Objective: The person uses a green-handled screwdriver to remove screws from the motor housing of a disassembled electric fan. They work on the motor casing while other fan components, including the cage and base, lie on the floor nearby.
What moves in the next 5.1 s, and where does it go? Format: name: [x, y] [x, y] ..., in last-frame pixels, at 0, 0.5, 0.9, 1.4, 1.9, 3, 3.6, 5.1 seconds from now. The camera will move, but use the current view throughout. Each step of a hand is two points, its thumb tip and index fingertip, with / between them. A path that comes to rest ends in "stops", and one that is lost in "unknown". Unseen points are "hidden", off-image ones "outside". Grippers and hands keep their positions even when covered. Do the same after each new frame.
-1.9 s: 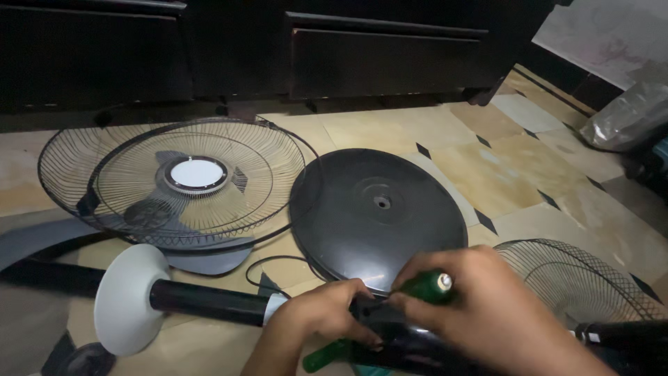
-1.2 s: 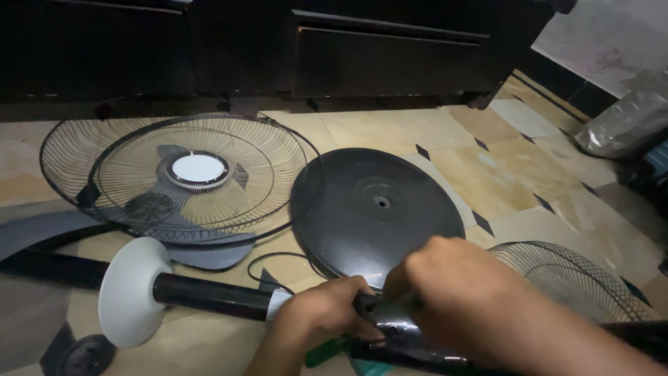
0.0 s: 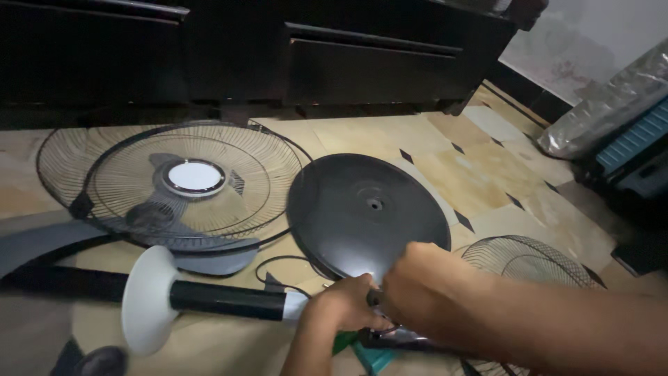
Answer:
green-handled screwdriver: [375, 298] [443, 301] [494, 304] [479, 285] [440, 284] [417, 277] [412, 292] [465, 275]
left hand: [385, 334]/[368, 293] [389, 333]/[379, 306] [384, 333]/[375, 295] stops
right hand: [419, 316]/[421, 312] [419, 306]/[419, 292] [498, 311]/[487, 288] [477, 287]/[478, 274] [435, 293]/[441, 277] [423, 298]/[423, 275] [406, 298]/[422, 280] [459, 288]/[455, 264]

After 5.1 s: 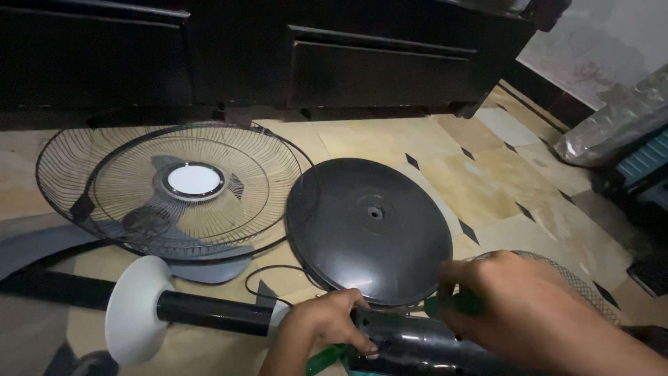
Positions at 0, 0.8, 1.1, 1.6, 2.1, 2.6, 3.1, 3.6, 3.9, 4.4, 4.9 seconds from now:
green-handled screwdriver: [451, 305] [412, 303] [399, 303] [399, 306] hidden hidden hidden hidden [375, 298] [369, 301] [379, 276]
left hand: [368, 358]/[360, 309] [367, 353]/[361, 308] [366, 354]/[361, 311] [368, 355]/[359, 309] [369, 356]/[361, 309] [369, 352]/[377, 317] [378, 327]/[378, 324] [368, 322]/[367, 312] [371, 316]/[366, 305] [366, 320]/[369, 309] [366, 309]/[364, 296]
right hand: [443, 320]/[442, 291] [400, 326]/[400, 308] [405, 324]/[412, 311] [396, 315]/[407, 307] [389, 335]/[399, 315] [389, 334]/[394, 327] [392, 326]/[402, 310] [390, 313]/[389, 309] [380, 305]/[384, 282] [383, 316]/[377, 299] [363, 261]/[370, 256]

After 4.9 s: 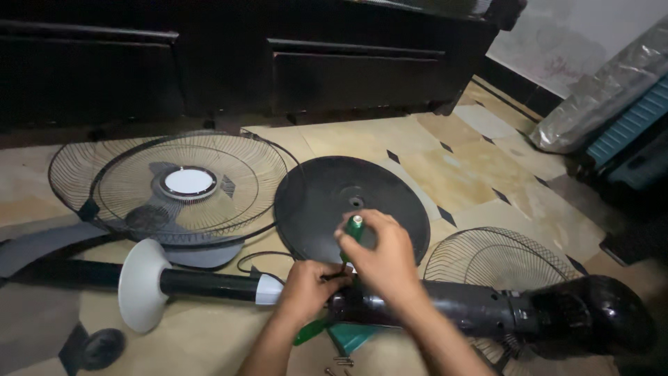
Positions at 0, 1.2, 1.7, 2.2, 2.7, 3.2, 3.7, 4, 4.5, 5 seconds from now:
green-handled screwdriver: [351, 239] [354, 245] [440, 233] [411, 259] [393, 259] [373, 268] [368, 271] [369, 252] [350, 265] [353, 260]
left hand: [349, 279]/[348, 269] [347, 284]/[349, 273] [345, 317]/[341, 280] [348, 321]/[339, 282] [347, 324]/[336, 278] [348, 322]/[337, 277] [348, 321]/[335, 277] [356, 291]/[359, 281] [351, 286]/[355, 276] [357, 281]/[352, 279]
right hand: [335, 227]/[343, 224] [327, 228]/[331, 239] [399, 237]/[399, 245] [383, 278]/[382, 272] [369, 281]/[368, 272] [357, 285]/[357, 273] [352, 288]/[348, 276] [350, 275]/[349, 270] [350, 268]/[364, 252] [360, 262]/[365, 253]

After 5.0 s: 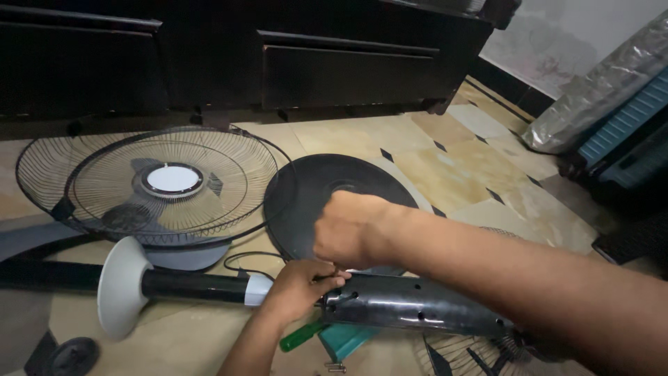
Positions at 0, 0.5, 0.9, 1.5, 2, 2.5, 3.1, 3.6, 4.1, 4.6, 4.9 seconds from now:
green-handled screwdriver: [340, 255] [344, 250] [394, 238] [383, 260] [360, 279] hidden hidden [406, 267] [378, 277] [370, 281] hidden
left hand: [346, 278]/[341, 276] [346, 286]/[338, 276] [343, 316]/[338, 283] [340, 322]/[334, 286] [342, 320]/[333, 288] [337, 322]/[338, 304] [346, 322]/[337, 302] [344, 321]/[334, 290] [342, 321]/[338, 292] [343, 321]/[337, 289] [342, 323]/[336, 305]
right hand: [347, 257]/[353, 248] [345, 255]/[346, 238] [381, 243]/[390, 241] [372, 270]/[381, 266] [353, 289]/[366, 271] [345, 303]/[358, 286] [368, 297]/[370, 281] [412, 291]/[398, 268] [377, 292]/[381, 276] [367, 291]/[374, 273] [365, 286]/[366, 274]

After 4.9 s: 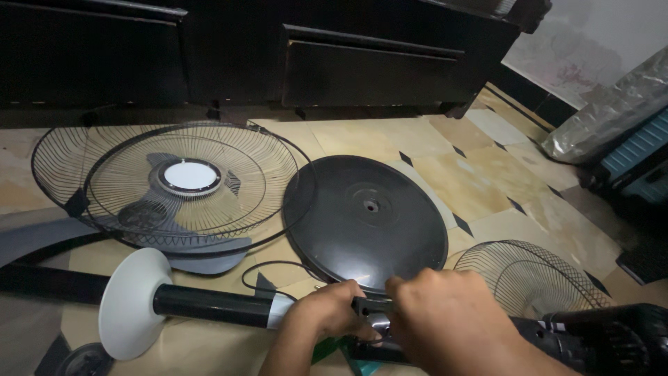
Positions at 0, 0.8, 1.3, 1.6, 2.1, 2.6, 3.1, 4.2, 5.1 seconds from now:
green-handled screwdriver: hidden hidden hidden [438, 290] [421, 310] hidden hidden hidden hidden
left hand: [371, 347]/[361, 324] [372, 346]/[359, 304] [372, 343]/[356, 299] [373, 345]/[360, 305] [370, 347]/[365, 324] [374, 344]/[361, 306] [372, 345]/[359, 307] [371, 345]/[376, 324] [371, 337]/[367, 301]
right hand: [408, 315]/[408, 300] [405, 324]/[405, 315] [395, 325]/[388, 302] [452, 313]/[442, 290] [451, 337]/[424, 303] [433, 316]/[409, 298] [423, 325]/[395, 299] [385, 328]/[386, 319] [394, 329]/[394, 322]

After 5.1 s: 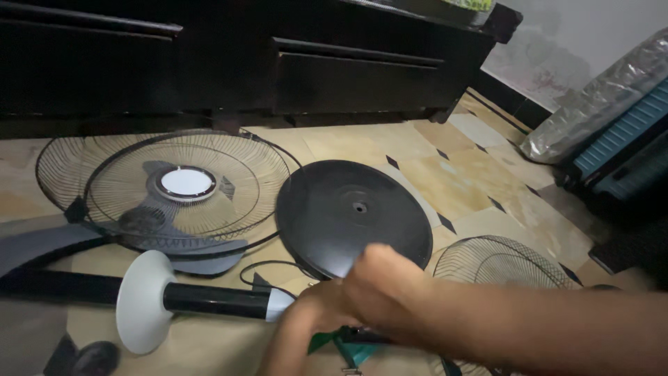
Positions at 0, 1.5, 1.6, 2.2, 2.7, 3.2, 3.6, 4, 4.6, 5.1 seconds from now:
green-handled screwdriver: hidden hidden [376, 292] [360, 298] [384, 277] [387, 278] [480, 238] [428, 263] [389, 274] [381, 284]
left hand: [362, 328]/[358, 297] [362, 332]/[358, 292] [362, 333]/[362, 294] [363, 333]/[354, 291] [365, 330]/[363, 288] [364, 327]/[363, 289] [353, 329]/[348, 286] [354, 339]/[341, 290] [358, 338]/[341, 285] [359, 338]/[342, 290]
right hand: [381, 315]/[381, 309] [396, 318]/[392, 296] [384, 304]/[380, 278] [391, 303]/[371, 284] [397, 277]/[407, 266] [386, 290]/[378, 261] [488, 243]/[483, 234] [427, 276]/[425, 256] [380, 289]/[375, 266] [378, 297]/[382, 275]

